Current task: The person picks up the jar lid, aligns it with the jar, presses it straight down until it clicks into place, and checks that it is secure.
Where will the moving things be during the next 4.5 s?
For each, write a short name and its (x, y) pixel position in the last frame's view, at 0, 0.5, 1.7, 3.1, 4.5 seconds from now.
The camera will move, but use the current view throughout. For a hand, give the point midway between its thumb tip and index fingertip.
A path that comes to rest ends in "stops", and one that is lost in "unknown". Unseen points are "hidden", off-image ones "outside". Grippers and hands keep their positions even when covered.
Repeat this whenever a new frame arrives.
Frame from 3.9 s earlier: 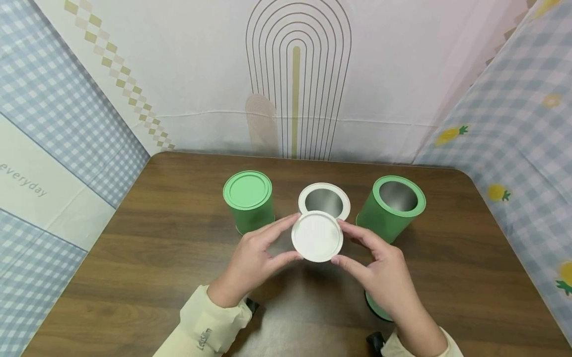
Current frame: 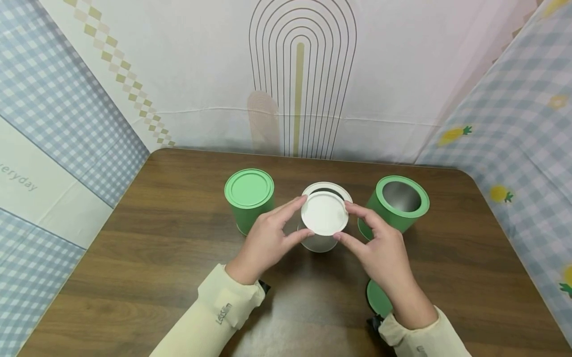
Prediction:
white round jar lid: (324, 213) (325, 210) (326, 203) (326, 202) (324, 209)
left hand: (312, 215) (313, 212) (314, 204) (315, 200) (311, 208)
right hand: (342, 222) (343, 218) (343, 210) (342, 207) (338, 215)

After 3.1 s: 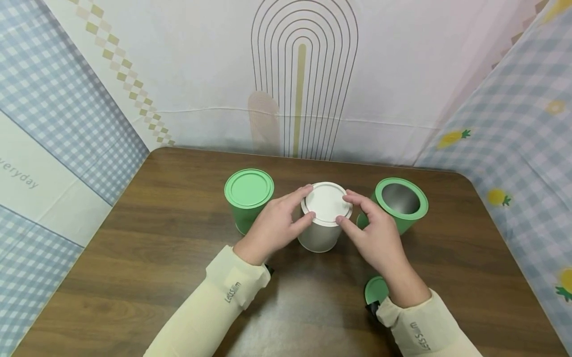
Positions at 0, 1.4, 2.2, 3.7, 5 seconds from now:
left hand: (315, 200) (312, 208) (313, 209) (318, 218) (352, 268)
right hand: (342, 208) (338, 216) (336, 215) (346, 228) (368, 268)

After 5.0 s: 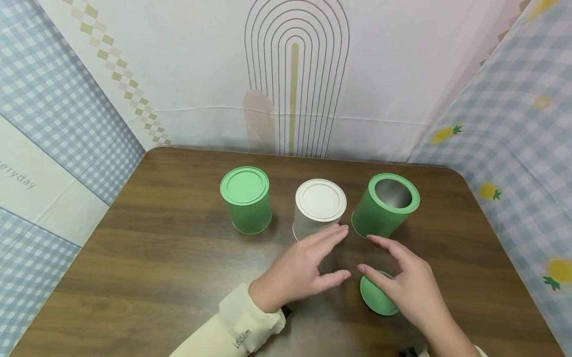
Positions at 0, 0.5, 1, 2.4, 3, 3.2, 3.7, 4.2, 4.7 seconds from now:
left hand: (349, 251) (355, 259) (360, 265) (366, 284) (372, 299) (371, 300) (370, 299) (372, 289) (373, 280)
right hand: (364, 251) (374, 264) (378, 277) (391, 297) (392, 298) (392, 298) (391, 297) (392, 292) (396, 289)

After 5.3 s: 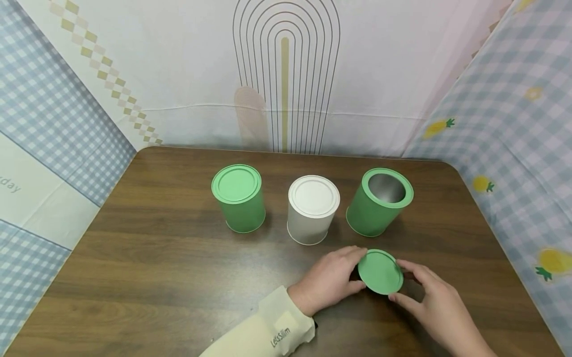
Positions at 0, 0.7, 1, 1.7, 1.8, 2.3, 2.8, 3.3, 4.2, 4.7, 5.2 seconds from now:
green round jar lid: (381, 272) (383, 260) (383, 251) (387, 243) (388, 242) (392, 232) (391, 226) (392, 223) (389, 219) (390, 215) (391, 211)
left hand: (369, 266) (370, 253) (371, 246) (372, 238) (373, 237) (377, 228) (377, 222) (376, 218) (377, 215) (377, 210) (378, 209)
right hand: (394, 278) (399, 269) (399, 262) (401, 253) (401, 252) (405, 243) (405, 236) (405, 232) (402, 227) (402, 223) (403, 218)

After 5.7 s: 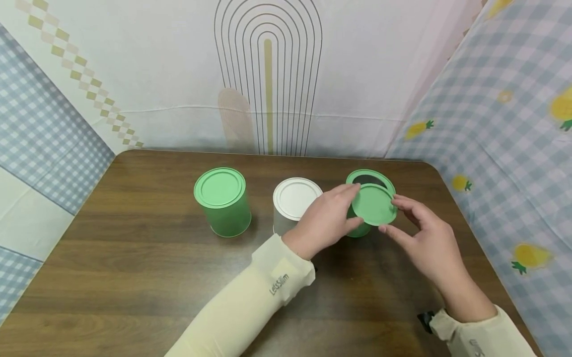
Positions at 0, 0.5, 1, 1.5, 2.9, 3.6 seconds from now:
green round jar lid: (374, 204) (376, 195) (376, 189) (376, 186) (373, 188) (371, 188)
left hand: (363, 202) (364, 191) (365, 185) (365, 182) (364, 181) (359, 188)
right hand: (387, 213) (387, 203) (388, 198) (388, 193) (383, 190) (379, 189)

